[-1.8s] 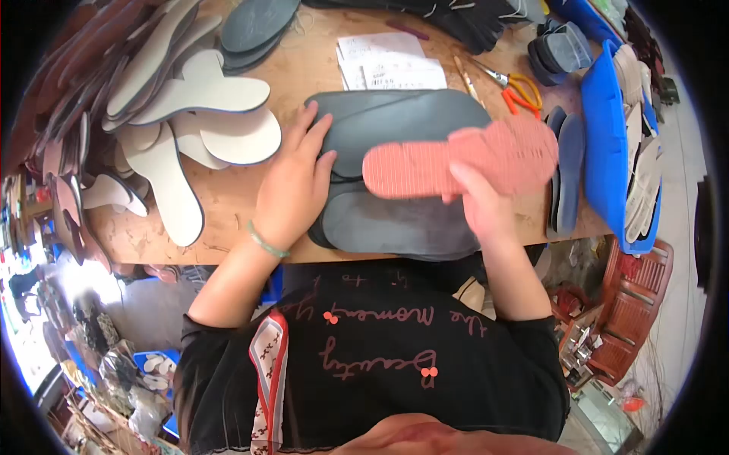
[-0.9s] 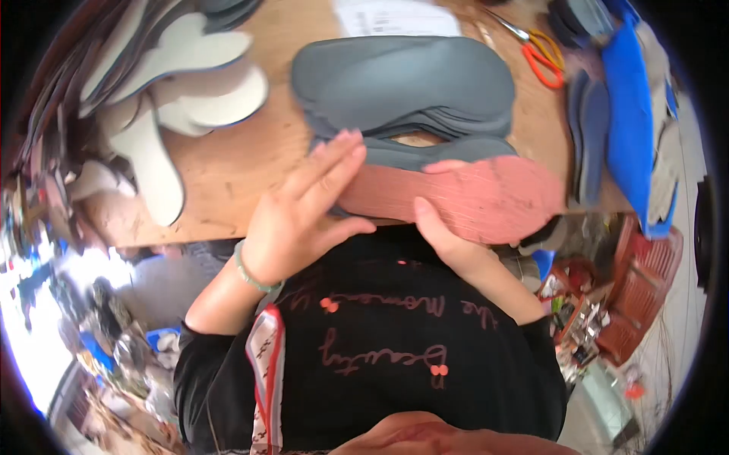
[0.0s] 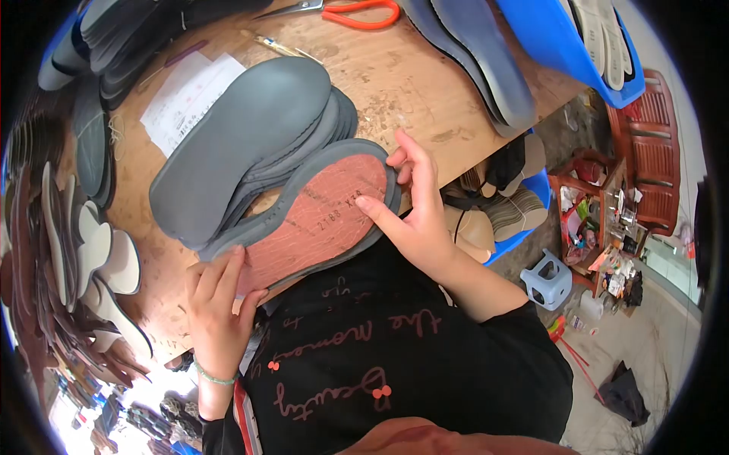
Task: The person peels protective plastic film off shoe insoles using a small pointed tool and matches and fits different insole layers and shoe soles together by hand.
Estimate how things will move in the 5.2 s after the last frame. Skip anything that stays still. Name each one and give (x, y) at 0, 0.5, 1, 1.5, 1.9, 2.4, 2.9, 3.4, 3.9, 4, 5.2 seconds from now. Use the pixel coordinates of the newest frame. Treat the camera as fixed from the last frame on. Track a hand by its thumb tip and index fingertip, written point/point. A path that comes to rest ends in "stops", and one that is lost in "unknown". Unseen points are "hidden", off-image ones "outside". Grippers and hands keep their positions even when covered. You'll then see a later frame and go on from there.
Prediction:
pink insole with grey-brown cover layer: (316, 222) (299, 240) (297, 254) (305, 230) (311, 229) (307, 229) (303, 232) (303, 224) (253, 233) (236, 227) (247, 280)
stack of grey insole cover sheets: (248, 146) (248, 146) (248, 146) (255, 146) (256, 159) (253, 159) (245, 157) (219, 164) stops
left hand: (257, 295)/(240, 250) (253, 304)/(226, 266) (201, 281)/(165, 253) (208, 168)/(180, 139) (204, 170)/(188, 157) (204, 178)/(195, 156) (206, 181)/(192, 154) (191, 169)/(158, 131) (221, 273)/(205, 219) (209, 260)/(188, 224) (130, 353)/(210, 189)
right hand: (361, 204)/(396, 136) (405, 214)/(430, 135) (349, 240)/(328, 180) (349, 202)/(333, 159) (367, 178)/(338, 135) (360, 177)/(344, 159) (350, 173)/(336, 157) (348, 177)/(329, 139) (312, 175)/(269, 127) (287, 223)/(257, 154) (302, 346)/(272, 295)

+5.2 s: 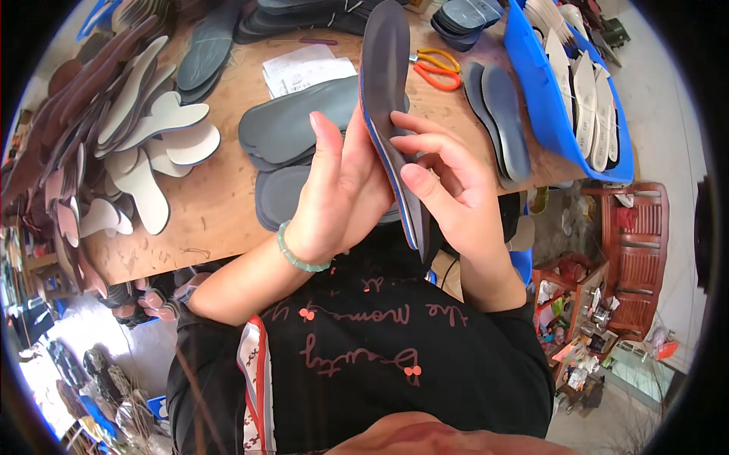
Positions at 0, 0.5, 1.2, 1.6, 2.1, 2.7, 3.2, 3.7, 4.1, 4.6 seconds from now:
pink insole with grey-brown cover layer: (390, 131) (412, 152) (421, 167) (485, 145) (451, 121) stops
left hand: (304, 109)/(393, 90) (413, 155)/(410, 133) (414, 154)/(415, 142) (405, 227)/(420, 182) (327, 405)/(340, 394) (209, 377)/(231, 364) (240, 341)/(252, 314) (149, 134)/(149, 129) (140, 197)/(130, 213) unknown
right hand: (404, 173)/(398, 144) (427, 142)/(428, 118) (449, 85)/(445, 87) (497, 156)/(495, 156) (460, 146)/(468, 128) (404, 130)/(405, 116) (388, 142)/(388, 127) (396, 153)/(396, 142) (405, 155)/(402, 146) (392, 164)/(388, 157)

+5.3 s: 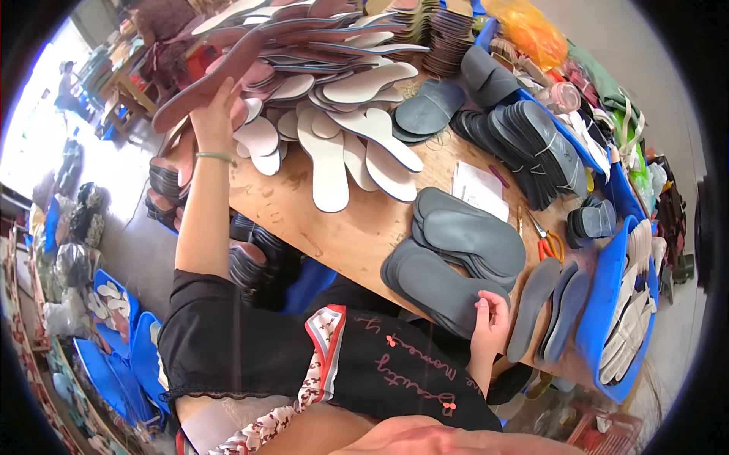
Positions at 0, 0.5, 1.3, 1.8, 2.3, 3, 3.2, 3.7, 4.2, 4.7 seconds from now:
pink insole with grey-brown cover layer: hidden hidden hidden (488, 303) (474, 299) (480, 305) (482, 305) (482, 304) (467, 305) (480, 308)
left hand: (228, 82)/(219, 74) (209, 68)/(208, 63) (127, 50)/(118, 43) (426, 287)/(455, 285) (403, 263)/(416, 231) (419, 291)/(449, 266) (420, 289)/(454, 269) (423, 290)/(453, 271) (421, 292)/(450, 274) (421, 295)/(449, 276)
right hand: (483, 302)/(482, 295) (486, 301)/(485, 296) (498, 290)/(497, 286) (469, 297)/(468, 275) (450, 288)/(459, 273) (443, 293)/(452, 274) (489, 315)/(511, 299) (499, 318)/(531, 311) (528, 335)/(544, 327) (509, 323)/(514, 313)

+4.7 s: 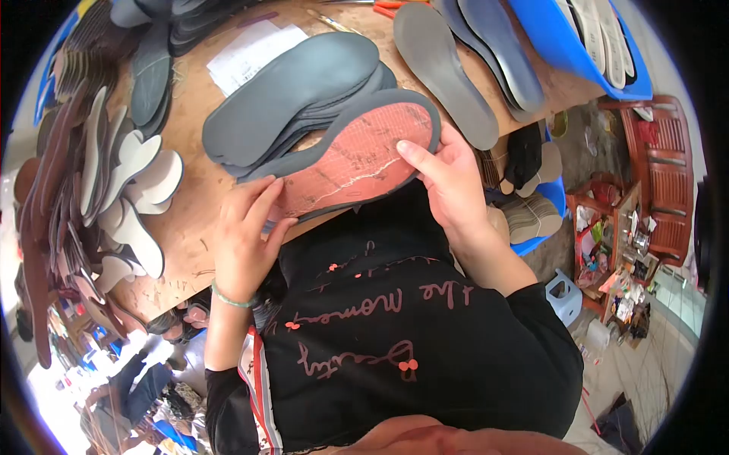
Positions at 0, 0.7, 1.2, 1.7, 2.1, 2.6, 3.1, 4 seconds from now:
pink insole with grey-brown cover layer: (351, 165) (358, 172) (324, 167) (328, 177) (324, 224) (176, 232) (144, 265) (377, 141)
thin grey insole cover sheet: hidden hidden hidden hidden (348, 148) (533, 219) (242, 146) (259, 190)
left hand: (288, 221)/(280, 182) (350, 197)/(347, 158) (317, 200)/(317, 152) (291, 193)/(306, 120) (275, 194)/(348, 148) (163, 223)/(151, 196) (124, 263)/(109, 243) (374, 125)/(366, 99)
right hand: (405, 142)/(406, 118) (390, 169)/(379, 130) (368, 159)/(355, 114) (419, 93)/(361, 87) (352, 155)/(340, 161) (615, 124)/(588, 83) (358, 126)/(322, 121) (387, 44)/(385, 44)

